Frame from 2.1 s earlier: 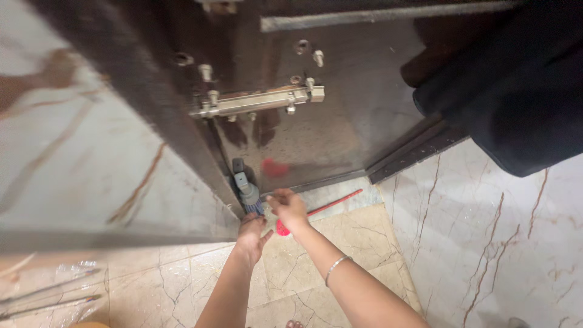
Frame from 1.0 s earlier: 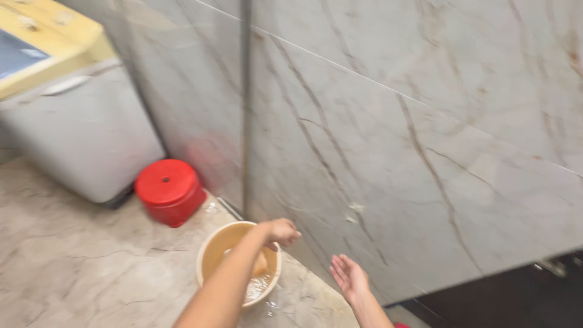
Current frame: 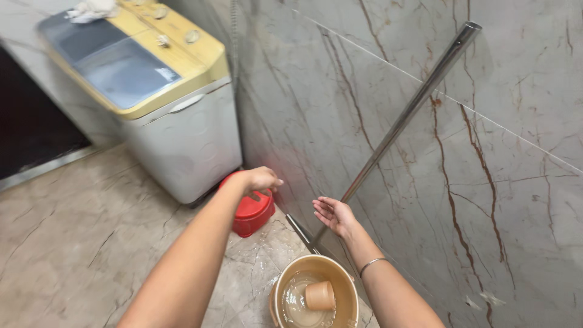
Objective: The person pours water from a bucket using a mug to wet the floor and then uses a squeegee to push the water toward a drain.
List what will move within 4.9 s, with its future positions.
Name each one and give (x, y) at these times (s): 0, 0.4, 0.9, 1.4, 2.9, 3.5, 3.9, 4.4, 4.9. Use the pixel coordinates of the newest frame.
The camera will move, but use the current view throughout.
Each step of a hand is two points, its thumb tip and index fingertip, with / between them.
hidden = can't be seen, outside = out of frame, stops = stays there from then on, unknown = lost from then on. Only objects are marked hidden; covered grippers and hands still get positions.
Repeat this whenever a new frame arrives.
peach plastic mug: (319, 295) (319, 295) (319, 295) (319, 295) (305, 279) (335, 282) outside outside outside
left hand: (282, 182)/(279, 184) (349, 204)/(346, 207) (344, 254)/(343, 256) (341, 254)/(362, 252) (356, 276)/(352, 278) (363, 261)/(362, 261) (376, 315)/(374, 314) outside outside
right hand: (325, 198)/(320, 198) (365, 241)/(361, 239) (330, 270)/(328, 272) (321, 284)/(327, 290) (299, 279)/(304, 289) (319, 283)/(328, 298) outside outside outside

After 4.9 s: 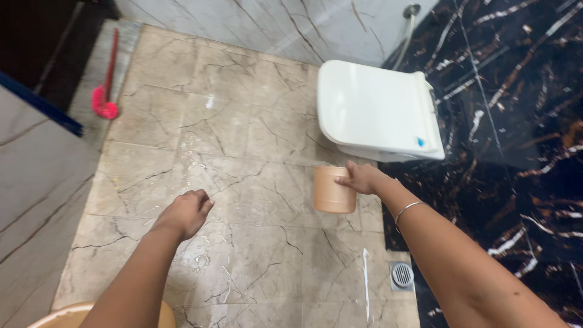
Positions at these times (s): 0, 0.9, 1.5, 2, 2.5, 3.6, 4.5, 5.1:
peach plastic mug: (334, 189) (372, 197) outside (207, 274) (176, 297) outside outside outside
left hand: (210, 201)/(205, 201) (227, 232)/(219, 233) (78, 313)/(51, 283) (150, 282)/(98, 256) (136, 303)/(75, 274) outside outside outside
right hand: (335, 177)/(351, 173) (404, 178)/(392, 204) outside/(167, 287) (206, 290)/(206, 262) (184, 309)/(199, 293) outside outside outside

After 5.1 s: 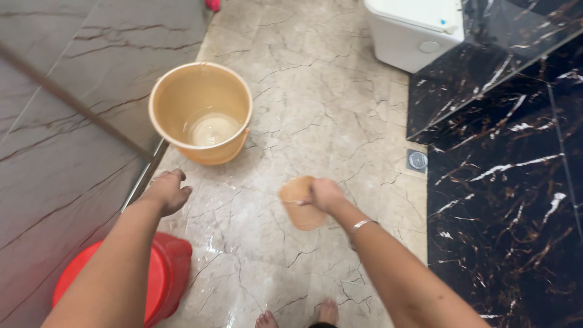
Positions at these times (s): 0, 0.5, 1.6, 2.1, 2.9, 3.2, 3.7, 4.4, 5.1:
peach plastic mug: (302, 202) (239, 203) outside outside outside outside outside outside outside
left hand: (188, 189)/(181, 177) (163, 201)/(154, 189) outside/(399, 323) outside outside outside outside outside outside
right hand: (299, 206)/(315, 198) (238, 209)/(254, 198) outside outside outside outside outside outside (275, 309)/(305, 303)

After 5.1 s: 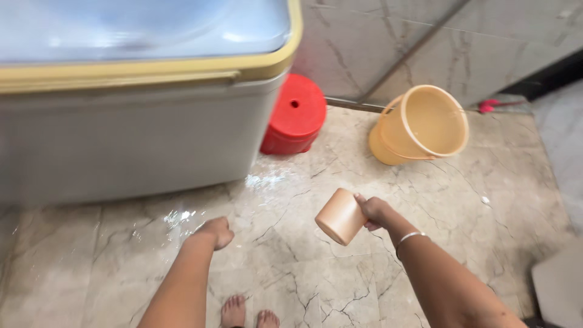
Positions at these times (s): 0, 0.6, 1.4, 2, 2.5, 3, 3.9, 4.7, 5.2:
peach plastic mug: (342, 216) (362, 197) (305, 139) (271, 125) (248, 100) hidden hidden hidden hidden
beige plastic bucket: (420, 126) (420, 126) (420, 126) (420, 126) (420, 126) (398, 98) (440, 170) outside outside
left hand: (227, 233)/(224, 228) (305, 184)/(297, 181) (287, 146)/(282, 129) (263, 137)/(257, 120) (330, 124)/(335, 109) (345, 150)/(350, 151) (364, 187)/(364, 191) outside outside
right hand: (355, 193)/(361, 217) (363, 201)/(371, 212) (306, 146)/(310, 157) (298, 146)/(297, 148) (364, 164)/(377, 149) (357, 159)/(357, 159) (378, 200)/(379, 205) outside outside

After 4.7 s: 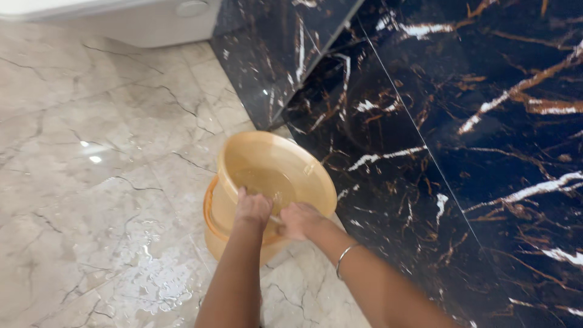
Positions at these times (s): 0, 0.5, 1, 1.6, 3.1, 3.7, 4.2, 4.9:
beige plastic bucket: (269, 194) (303, 189) (293, 187) (296, 188) (291, 190) (290, 191) (290, 197) (285, 198)
left hand: (264, 205)/(266, 206) (290, 181)/(291, 179) (290, 188)/(292, 178) (285, 196)/(290, 184) (288, 191)/(289, 187) (290, 187)/(292, 184) (290, 190)/(294, 186) (286, 195)/(299, 172)
right hand: (279, 232)/(291, 226) (296, 205)/(305, 204) (294, 197)/(304, 199) (290, 195)/(302, 194) (293, 192)/(300, 184) stops

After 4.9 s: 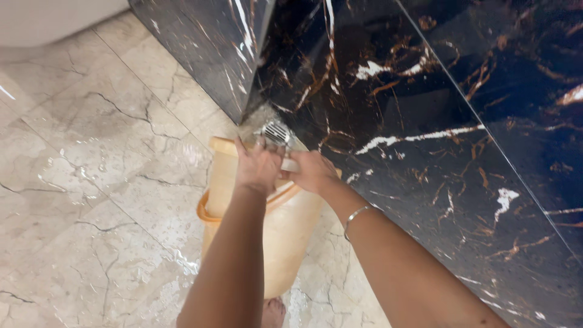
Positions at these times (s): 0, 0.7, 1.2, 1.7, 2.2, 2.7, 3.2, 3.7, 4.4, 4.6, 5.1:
beige plastic bucket: (264, 215) (270, 219) (265, 216) (266, 218) (283, 220) (304, 232) (292, 240) (250, 230) outside outside outside
left hand: (272, 181)/(279, 148) (227, 169)/(201, 142) (222, 186)/(201, 162) (206, 182)/(193, 172) (206, 181)/(192, 173) (193, 188)/(179, 179) (178, 198)/(161, 189) (21, 251)/outside outside outside outside
right hand: (277, 177)/(284, 158) (258, 166)/(276, 156) (250, 165)/(274, 157) (234, 165)/(257, 147) (254, 151)/(279, 144) (258, 157)/(282, 145) (265, 174)/(288, 162) (222, 213)/(251, 184) outside outside outside

